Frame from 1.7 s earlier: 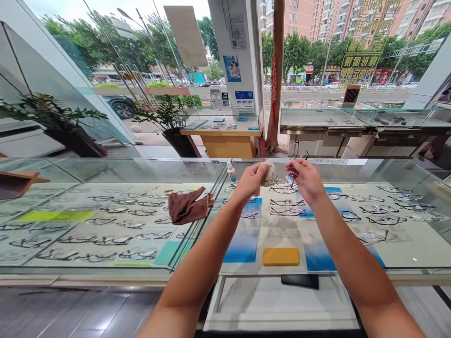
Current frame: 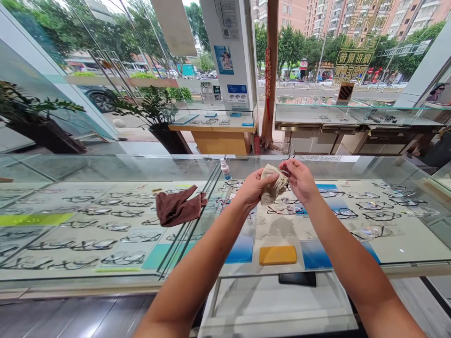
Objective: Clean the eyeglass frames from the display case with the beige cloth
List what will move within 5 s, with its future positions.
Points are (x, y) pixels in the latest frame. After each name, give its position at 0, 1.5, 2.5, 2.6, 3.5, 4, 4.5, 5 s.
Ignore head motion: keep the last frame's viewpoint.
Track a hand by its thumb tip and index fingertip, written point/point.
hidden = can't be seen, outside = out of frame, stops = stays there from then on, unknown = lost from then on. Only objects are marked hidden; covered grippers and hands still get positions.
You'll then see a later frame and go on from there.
beige cloth: (273, 184) (278, 188) (274, 183) (269, 182) (259, 176) (257, 179) (261, 177) (263, 178)
black half-rim eyeglasses: (285, 174) (282, 176) (282, 174) (280, 176) (271, 171) stops
left hand: (282, 174)/(277, 171) (284, 171)/(282, 181) (275, 164)/(276, 178) (268, 159)/(270, 174) (253, 151)/(259, 162) (263, 157)/(263, 167) (271, 169)/(267, 164) (272, 170)/(269, 165)
right hand: (284, 160)/(285, 166) (284, 162)/(283, 167) (283, 161)/(285, 167) (282, 163)/(283, 169) (274, 173)/(276, 177) (272, 175)/(277, 179) stops

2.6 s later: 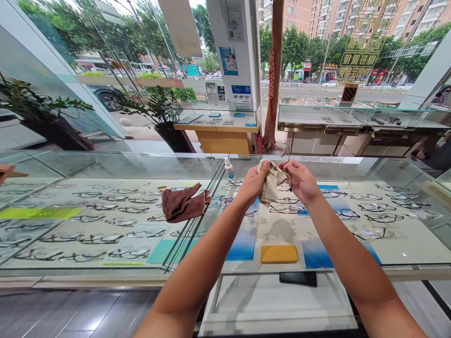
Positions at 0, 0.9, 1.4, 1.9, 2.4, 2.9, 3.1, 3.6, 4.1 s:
beige cloth: (272, 181) (262, 175) (261, 178) (264, 176) (267, 177) (265, 176) (269, 171) (266, 177) (265, 176)
black half-rim eyeglasses: (283, 176) (274, 171) (273, 171) (273, 170) (275, 173) (274, 177) (277, 173) (274, 180) (272, 182)
left hand: (272, 159)/(274, 174) (257, 150)/(263, 162) (267, 156)/(266, 166) (274, 169)/(271, 164) (275, 170)/(272, 164) (270, 158)/(269, 167) (275, 166)/(274, 162) (268, 156)/(270, 165) (275, 157)/(270, 163)
right hand: (286, 163)/(286, 169) (277, 173)/(279, 177) (275, 174)/(280, 179) (274, 172)/(280, 177) (274, 174)/(281, 180) (271, 177)/(279, 181) (277, 172)/(282, 179) (272, 176)/(276, 182) (269, 177)/(268, 182)

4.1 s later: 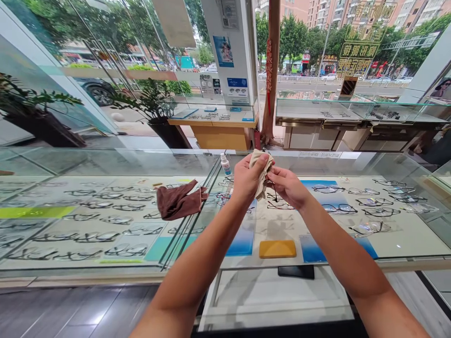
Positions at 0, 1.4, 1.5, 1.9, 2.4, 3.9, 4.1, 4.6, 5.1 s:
beige cloth: (262, 172) (247, 155) (240, 166) (248, 151) (234, 134) (217, 120) (217, 119) (227, 120) (223, 123)
black half-rim eyeglasses: (269, 178) (279, 179) (280, 172) (285, 156) (292, 134) (276, 96) (276, 96) (283, 94) (276, 95)
left hand: (271, 153)/(267, 159) (230, 146)/(238, 136) (231, 143)/(237, 147) (275, 166)/(265, 124) (276, 151)/(262, 107) (260, 110)/(227, 83) (260, 115)/(230, 85) (260, 116)/(242, 86) (260, 118)/(231, 78)
right hand: (266, 173)/(265, 178) (267, 179)/(269, 184) (274, 168)/(277, 175) (289, 153)/(294, 161) (318, 97)/(298, 136) (304, 117)/(322, 88) (305, 114)/(325, 89) (309, 111)/(329, 86) (306, 115)/(319, 92)

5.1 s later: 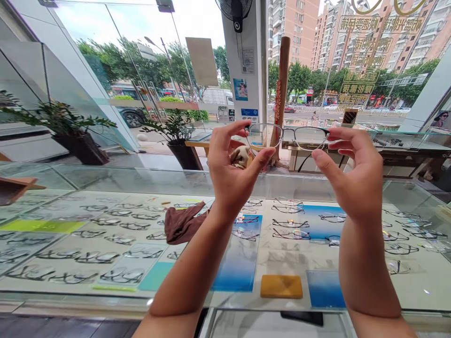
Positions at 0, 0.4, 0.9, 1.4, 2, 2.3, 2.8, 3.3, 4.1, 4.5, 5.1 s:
beige cloth: (240, 157) (243, 157) (239, 155) (244, 155) (242, 159) (245, 159) (246, 160) (243, 161) (242, 162) (246, 159) (261, 180)
black half-rim eyeglasses: (288, 135) (284, 137) (286, 133) (282, 135) (282, 138) (285, 139) (286, 141) (285, 141) (280, 142) (281, 139) (287, 145)
left hand: (272, 152)/(251, 122) (277, 151)/(253, 121) (269, 151)/(248, 118) (271, 149)/(247, 120) (272, 151)/(238, 121) (275, 153)/(241, 120) (274, 152)/(243, 124) (279, 157)/(243, 124) (276, 151)/(236, 132) (271, 147)/(242, 125) (267, 138)/(266, 144)
right hand: (314, 151)/(324, 133) (311, 151)/(319, 135) (311, 150)/(325, 126) (302, 157)/(319, 127) (326, 137)/(318, 129) (329, 135)/(316, 131) (329, 135)/(317, 132) (329, 136)/(318, 132) (318, 136)/(311, 143) (323, 134)/(316, 138) (307, 157)/(299, 131)

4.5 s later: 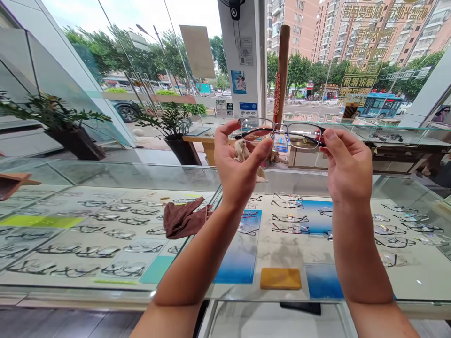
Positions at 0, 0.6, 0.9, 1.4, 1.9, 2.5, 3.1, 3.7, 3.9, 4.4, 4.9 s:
beige cloth: (244, 153) (260, 175) (264, 191) (257, 186) (226, 167) (229, 169) (233, 171) (239, 176) (242, 173) (253, 172) (257, 173)
black half-rim eyeglasses: (280, 132) (286, 138) (287, 156) (321, 148) (333, 221) (335, 228) (330, 224) stops
thin round-rim eyeglasses: (326, 210) (326, 210) (326, 210) (326, 210) (326, 210) (326, 210) (327, 216) (291, 177) (285, 168) (295, 167) (288, 169)
left hand: (270, 141)/(239, 118) (266, 131)/(265, 138) (282, 134)/(282, 157) (287, 150)/(276, 153) (261, 139)/(243, 146) unknown
right hand: (324, 128)/(316, 131) (307, 151)/(299, 125) (286, 162)/(279, 144) (307, 166)/(311, 159) (342, 216)/(344, 219) (342, 224)/(341, 223) (339, 208)/(337, 211) (307, 173)/(301, 174) (299, 165)/(289, 169) (301, 164)/(292, 167) (296, 167)/(285, 169)

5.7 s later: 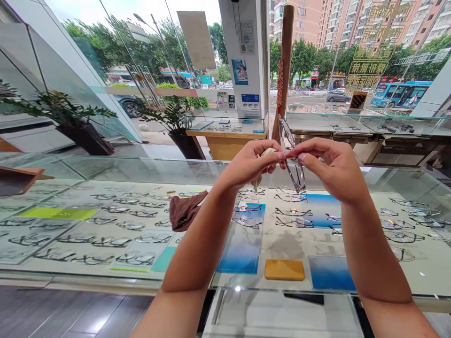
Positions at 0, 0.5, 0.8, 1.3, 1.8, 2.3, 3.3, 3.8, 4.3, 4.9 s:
beige cloth: (261, 167) (264, 169) (268, 173) (273, 179) (268, 162) (254, 143) (286, 165) (269, 157) (223, 155) hidden
thin round-rim eyeglasses: (291, 155) (289, 153) (295, 157) (304, 161) (288, 150) (300, 149) (301, 140) (322, 127) (326, 127) (330, 122)
left hand: (288, 159)/(279, 162) (298, 158)/(282, 161) (302, 161)/(286, 164) (310, 160)/(293, 172) (299, 154)/(284, 157) (272, 141)/(268, 146) (292, 166)/(296, 165) (277, 157)/(278, 159) (229, 161)/(224, 163) unknown
right hand: (297, 155)/(289, 156) (292, 152)/(294, 151) (294, 162)/(298, 157) (297, 167)/(301, 158) (296, 150)/(296, 155) (304, 149)/(302, 157) (307, 138)/(303, 146) (328, 123)/(321, 130) (332, 121)/(325, 128) (339, 118)/(329, 124)

